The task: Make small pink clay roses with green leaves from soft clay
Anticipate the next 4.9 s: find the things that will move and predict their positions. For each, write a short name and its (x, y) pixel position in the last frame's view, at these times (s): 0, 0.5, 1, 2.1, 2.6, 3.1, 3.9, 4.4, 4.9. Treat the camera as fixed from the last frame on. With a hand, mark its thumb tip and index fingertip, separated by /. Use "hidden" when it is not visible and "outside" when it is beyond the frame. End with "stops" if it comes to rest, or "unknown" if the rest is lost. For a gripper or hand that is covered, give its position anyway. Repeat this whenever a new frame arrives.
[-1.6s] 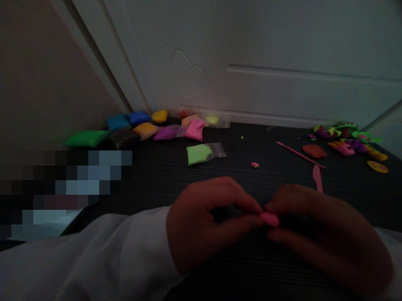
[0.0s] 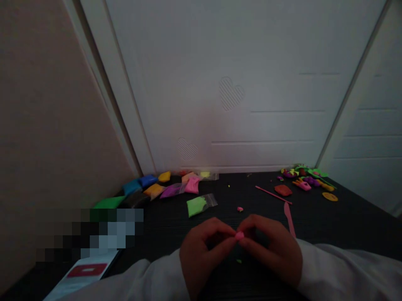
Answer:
left hand: (238, 237)/(238, 238) (237, 236)/(238, 237) (238, 234)/(238, 241) (240, 236)/(237, 243) (241, 238)/(241, 242) (242, 240)/(241, 242) (242, 239)/(242, 243) (243, 240)/(243, 246) (239, 238)/(241, 240)
right hand: (242, 241)/(239, 238) (242, 245)/(239, 237) (242, 245)/(239, 239) (244, 244)/(237, 240) (246, 250)/(238, 241) (245, 250)/(239, 244) (245, 250)/(239, 243) (245, 254)/(238, 243) (242, 243)/(240, 238)

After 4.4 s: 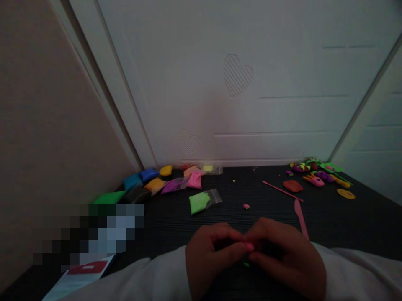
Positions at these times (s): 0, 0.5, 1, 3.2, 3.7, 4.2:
left hand: (253, 246)/(252, 250) (248, 243)/(249, 244) (249, 239)/(251, 243) unknown
right hand: (254, 260)/(246, 248) (252, 249)/(248, 243) (252, 255)/(247, 238) unknown

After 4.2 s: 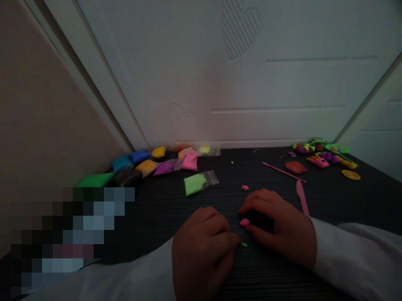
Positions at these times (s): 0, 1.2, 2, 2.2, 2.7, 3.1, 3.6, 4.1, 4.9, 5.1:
small green clay leaf: (244, 245) (240, 244) (241, 243) (244, 240) (248, 243) (252, 254) (253, 252) (252, 253) hidden hidden
left hand: (232, 244)/(243, 245) (231, 244)/(240, 248) (233, 246)/(241, 246) (232, 243)/(242, 244) (236, 246)/(244, 241) (252, 262)/(254, 251) (249, 259)/(253, 255) (250, 257)/(252, 250) (248, 255)/(253, 252) (249, 256)/(254, 255)
right hand: (252, 226)/(242, 217) (259, 247)/(245, 249) (264, 250)/(248, 251) (261, 245)/(249, 246) (258, 244)/(251, 246) (265, 253)/(253, 254) (262, 256)/(252, 251) (261, 251)/(253, 253) (260, 249)/(254, 257) (258, 249)/(252, 256)

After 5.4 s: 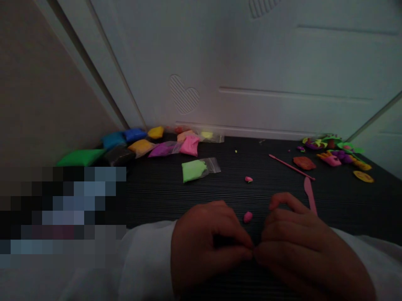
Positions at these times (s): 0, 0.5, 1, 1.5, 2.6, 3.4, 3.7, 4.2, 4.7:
pink clay rosebud: (247, 217) (247, 217) (247, 217) (247, 217) (250, 219) (257, 226) (258, 229) (256, 224) (238, 214)
small green clay leaf: hidden (253, 253) (254, 252) (255, 251) (262, 216) (261, 240) (262, 241) (260, 241) (255, 244)
left hand: (251, 257)/(256, 256) (252, 255)/(255, 252) (252, 254)/(255, 251) (252, 254)/(255, 254) (257, 224)/(251, 218) (258, 238)/(256, 222) (260, 243)/(256, 227) (260, 238)/(256, 223) (238, 221)/(242, 209)
right hand: (266, 255)/(258, 260) (268, 260)/(259, 262) (269, 259)/(257, 256) (271, 259)/(258, 257) (271, 223)/(268, 220) (274, 249)/(266, 245) (273, 247)/(266, 243) (274, 250)/(269, 247) (268, 249)/(261, 248)

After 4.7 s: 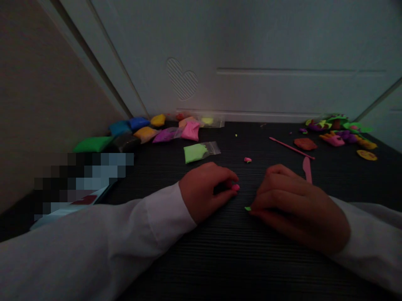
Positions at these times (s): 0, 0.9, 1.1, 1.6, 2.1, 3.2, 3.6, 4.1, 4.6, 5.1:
small green clay leaf: (248, 209) (257, 222) (257, 222) (256, 221) (255, 220) (256, 221) hidden hidden hidden (256, 214)
left hand: (234, 193)/(239, 184) (254, 222)/(254, 227) (255, 224)/(255, 228) (254, 223)/(256, 219) (251, 222)/(255, 220) (252, 222)/(254, 221) (253, 221)/(255, 222) (253, 222)/(254, 221) (254, 222)/(254, 223) (252, 221)/(255, 215)
right hand: (260, 212)/(253, 211) (281, 230)/(262, 231) (279, 231)/(261, 229) (269, 225)/(259, 224) (266, 226)/(259, 222) (266, 231)/(259, 224) (265, 227)/(257, 225) (267, 226)/(260, 226) (268, 227)/(258, 224) (267, 219)/(258, 215)

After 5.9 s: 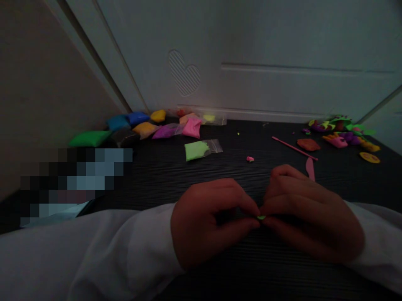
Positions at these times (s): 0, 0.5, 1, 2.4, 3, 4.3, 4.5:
pink clay rosebud: hidden hidden hidden hidden (238, 195) (252, 186) (254, 187)
small green clay leaf: (261, 217) (260, 213) (260, 213) (257, 209) (258, 200) stops
left hand: (256, 225)/(262, 220) (255, 220)/(261, 215) (254, 213)/(260, 217) (255, 213)/(258, 209) (240, 188)/(242, 184) (257, 191)/(249, 188) (257, 192)/(247, 190)
right hand: (271, 223)/(264, 219) (268, 217)/(262, 217) (265, 216)/(264, 217) (270, 212)/(261, 206) (271, 206)/(262, 203) stops

